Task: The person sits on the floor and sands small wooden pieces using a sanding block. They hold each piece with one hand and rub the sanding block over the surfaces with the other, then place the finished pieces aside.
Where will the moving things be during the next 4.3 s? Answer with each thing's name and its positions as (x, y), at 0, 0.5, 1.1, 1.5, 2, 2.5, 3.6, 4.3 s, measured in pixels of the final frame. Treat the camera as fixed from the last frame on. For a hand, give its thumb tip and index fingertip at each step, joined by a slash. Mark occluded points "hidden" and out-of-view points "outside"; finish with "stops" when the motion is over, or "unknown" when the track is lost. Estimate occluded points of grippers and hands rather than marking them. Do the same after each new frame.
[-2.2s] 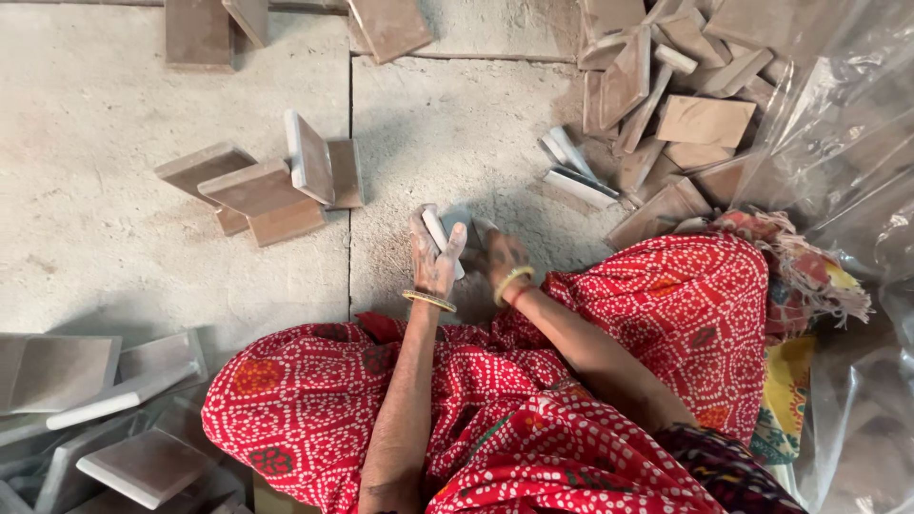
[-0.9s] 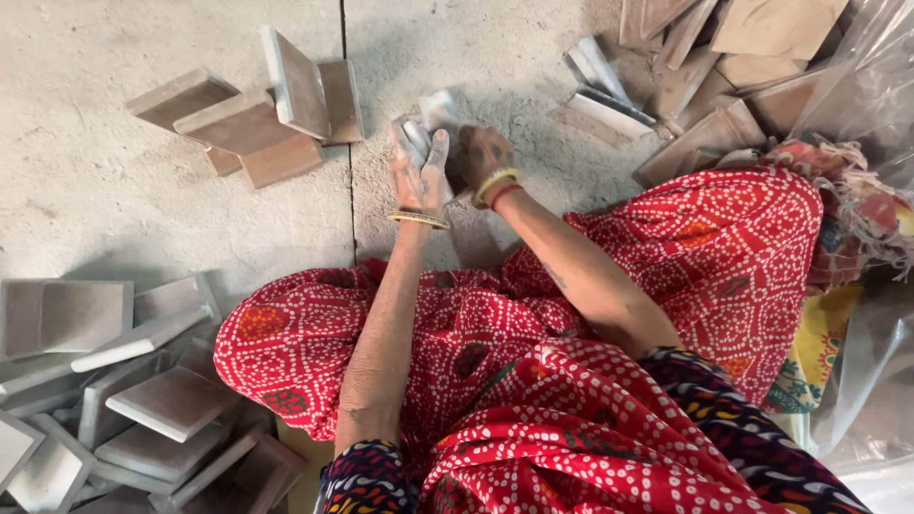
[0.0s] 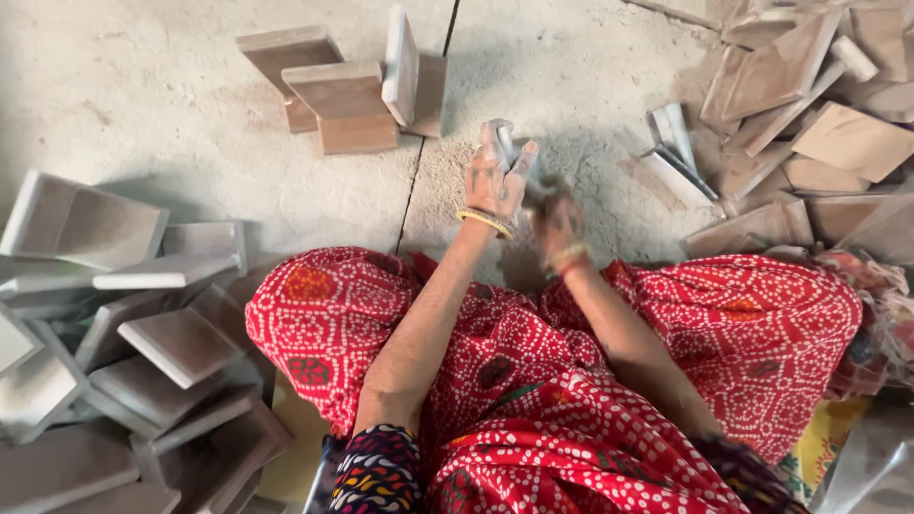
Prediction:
T-shaped wooden piece with whitish edges: (504, 150) (512, 149) (500, 155) (508, 146) (514, 139) (513, 135) (497, 173) (497, 173)
pale blue-grey sanding block: (538, 190) (545, 190) (540, 189) (519, 120) (524, 112) (523, 111) (514, 166) (532, 171)
brown T-shaped wooden piece: (343, 106) (343, 106) (343, 106) (343, 106) (343, 106) (343, 106) (355, 136) (361, 119)
brown T-shaped wooden piece with white top edge: (411, 74) (411, 74) (411, 74) (411, 74) (411, 74) (411, 74) (458, 121) (485, 100)
left hand: (530, 145)/(506, 125) (538, 147)/(512, 130) (524, 143)/(501, 129) (539, 143)/(498, 121) (547, 138)/(505, 114) (546, 137)/(516, 117) (422, 154)/(433, 136) (450, 105)/(482, 64)
right hand: (523, 182)/(530, 168) (526, 178)/(524, 162) (552, 227)/(554, 192) (530, 150)/(534, 142) (535, 163)/(541, 144) (539, 143)/(545, 136) (510, 192)/(529, 165) (528, 202)/(542, 172)

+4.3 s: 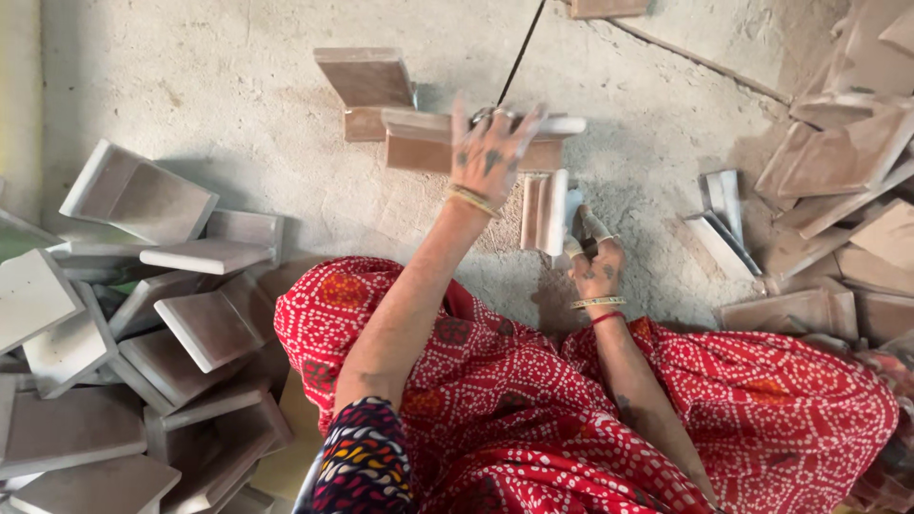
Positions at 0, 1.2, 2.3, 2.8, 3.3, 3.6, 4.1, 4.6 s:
brown T-shaped wooden piece: (366, 89) (366, 89) (366, 89) (366, 89) (366, 89) (366, 89) (366, 89) (395, 99)
brown T-shaped wooden piece: (421, 140) (439, 151) (450, 141) (449, 124) (477, 35) (469, 32) (466, 19) (466, 19)
left hand: (505, 134)/(544, 100) (436, 170)/(452, 167) (433, 205)/(439, 185) (424, 139)/(438, 124) (444, 8)/outside (459, 20)/outside (425, 26)/outside (357, 99)/(379, 98)

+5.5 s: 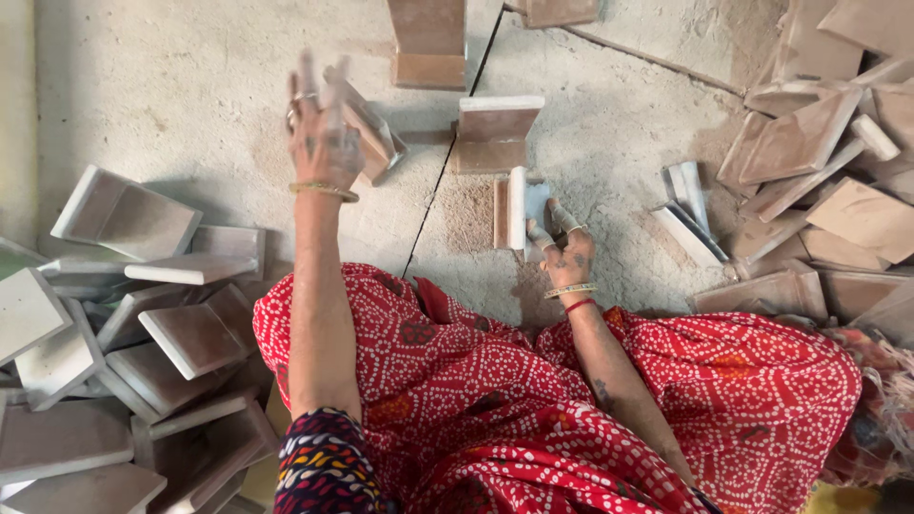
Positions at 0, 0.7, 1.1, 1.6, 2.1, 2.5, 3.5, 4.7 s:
T-shaped wooden piece with whitish edges: (510, 210) (510, 210) (510, 210) (515, 201) (519, 195) (522, 189) (522, 198) (510, 192)
pale blue-grey sanding block: (537, 203) (538, 202) (531, 206) (526, 193) (539, 175) (536, 154) (535, 174) (529, 164)
brown T-shaped wooden piece with white top edge: (496, 133) (498, 138) (467, 129) stops
left hand: (354, 131)/(349, 67) (465, 124)/(480, 97) (422, 125)/(458, 97) (515, 194)/(500, 155) (539, 184)/(523, 156) (542, 176)/(526, 150) (527, 173)/(517, 152) (516, 160)/(507, 144)
right hand: (531, 226)/(552, 202) (534, 228)/(553, 202) (526, 229)/(550, 206) (535, 236)/(528, 212) (546, 230)/(522, 196) (533, 220)/(527, 205) (548, 229)/(519, 185) (518, 221)/(517, 173)

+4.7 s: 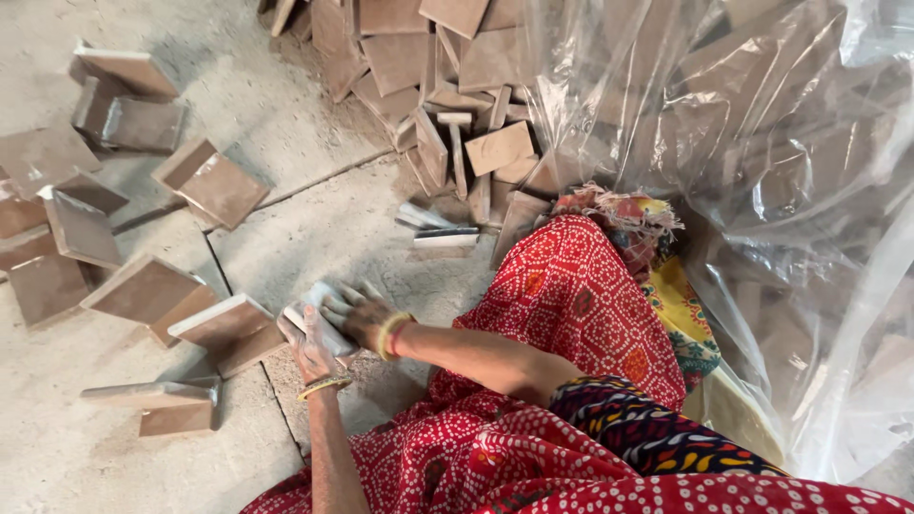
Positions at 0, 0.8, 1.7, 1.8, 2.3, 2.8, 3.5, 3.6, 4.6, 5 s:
T-shaped wooden piece with whitish edges: (314, 333) (323, 330) (315, 326) (314, 323) (311, 331) (333, 342) (330, 362) (335, 367) (342, 350) (349, 342)
pale blue-grey sanding block: (326, 300) (351, 312) (339, 304) (344, 307) (365, 309) (369, 303) (337, 300) (360, 316) (334, 285) (331, 280)
left hand: (306, 308)/(296, 304) (315, 303)/(304, 300) (308, 294)/(297, 290) (310, 293)/(297, 291) (314, 332)/(284, 308) (316, 310)/(310, 314) (322, 357)/(289, 353) (333, 339)/(304, 351) (331, 339)/(320, 345) (334, 330)/(315, 344)
right hand: (360, 339)/(325, 312) (394, 347)/(351, 331) (377, 331)/(334, 312) (385, 332)/(336, 314) (388, 326)/(364, 318) (382, 323)/(371, 307) (344, 308)/(325, 299) (363, 319)/(368, 311) (343, 299)/(333, 292) (341, 289)/(348, 282)

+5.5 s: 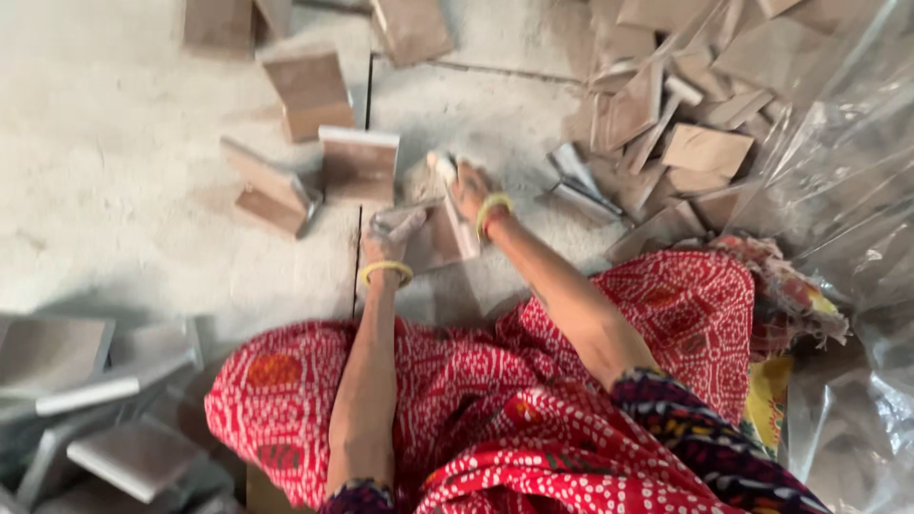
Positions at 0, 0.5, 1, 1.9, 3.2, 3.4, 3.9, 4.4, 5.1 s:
T-shaped wooden piece with whitish edges: (431, 234) (433, 236) (437, 228) (425, 231) (410, 231) (431, 219) (441, 229) (448, 227) (461, 225)
pale blue-grey sanding block: (447, 174) (452, 173) (503, 272) (462, 197) (462, 240) (483, 279) (472, 218) (468, 199) (490, 233)
left hand: (425, 212)/(400, 209) (429, 207)/(397, 210) (417, 210)/(396, 202) (431, 212)/(399, 202) (413, 203)/(381, 197) (427, 208)/(401, 196) (447, 230)/(425, 216) (455, 224)/(433, 214) (469, 223)/(438, 209)
right hand: (445, 177)/(454, 168) (453, 182)/(462, 171) (489, 248)/(501, 230) (453, 191)/(460, 185) (457, 224)/(457, 209) (475, 251)/(474, 249) (475, 197)/(475, 188) (473, 194)/(479, 177) (484, 202)/(489, 197)

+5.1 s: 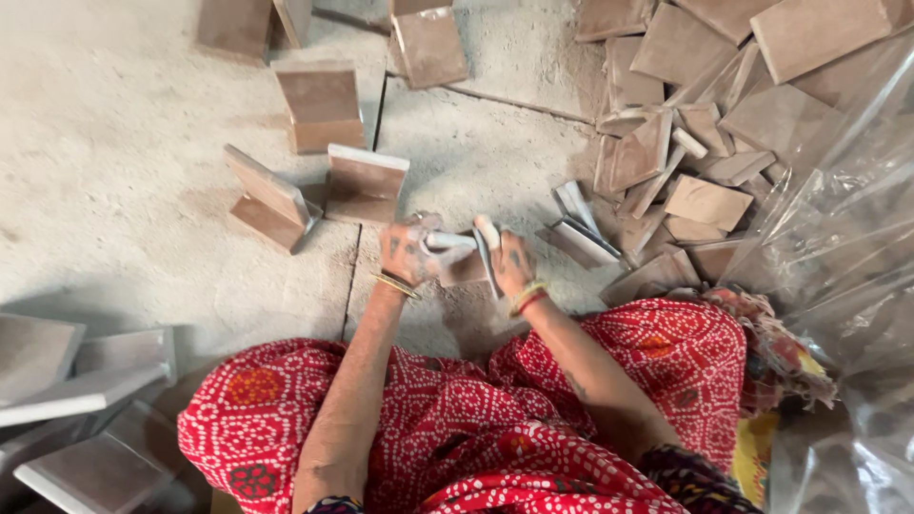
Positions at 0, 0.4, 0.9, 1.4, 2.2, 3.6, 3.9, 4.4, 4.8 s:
T-shaped wooden piece with whitish edges: (460, 251) (463, 252) (452, 254) (445, 248) (444, 252) (447, 255) (443, 259) (444, 257) (437, 251)
pale blue-grey sanding block: (487, 261) (492, 271) (483, 272) (489, 320) (479, 260) (482, 263) (476, 274) (478, 277) (461, 232)
left hand: (468, 250)/(438, 233) (471, 250)/(445, 230) (461, 249)/(432, 237) (443, 247)/(418, 239) (448, 241)/(422, 226) (455, 251)/(427, 242) (451, 256)/(418, 246) (452, 254)/(421, 245) (443, 242)/(415, 236)
right hand: (484, 230)/(489, 226) (491, 239)/(493, 225) (487, 239)/(490, 218) (491, 295)/(492, 275) (481, 268)/(488, 254) (479, 219)/(481, 202) (486, 251)/(484, 226) (487, 251)/(484, 227) (464, 213)/(467, 209)

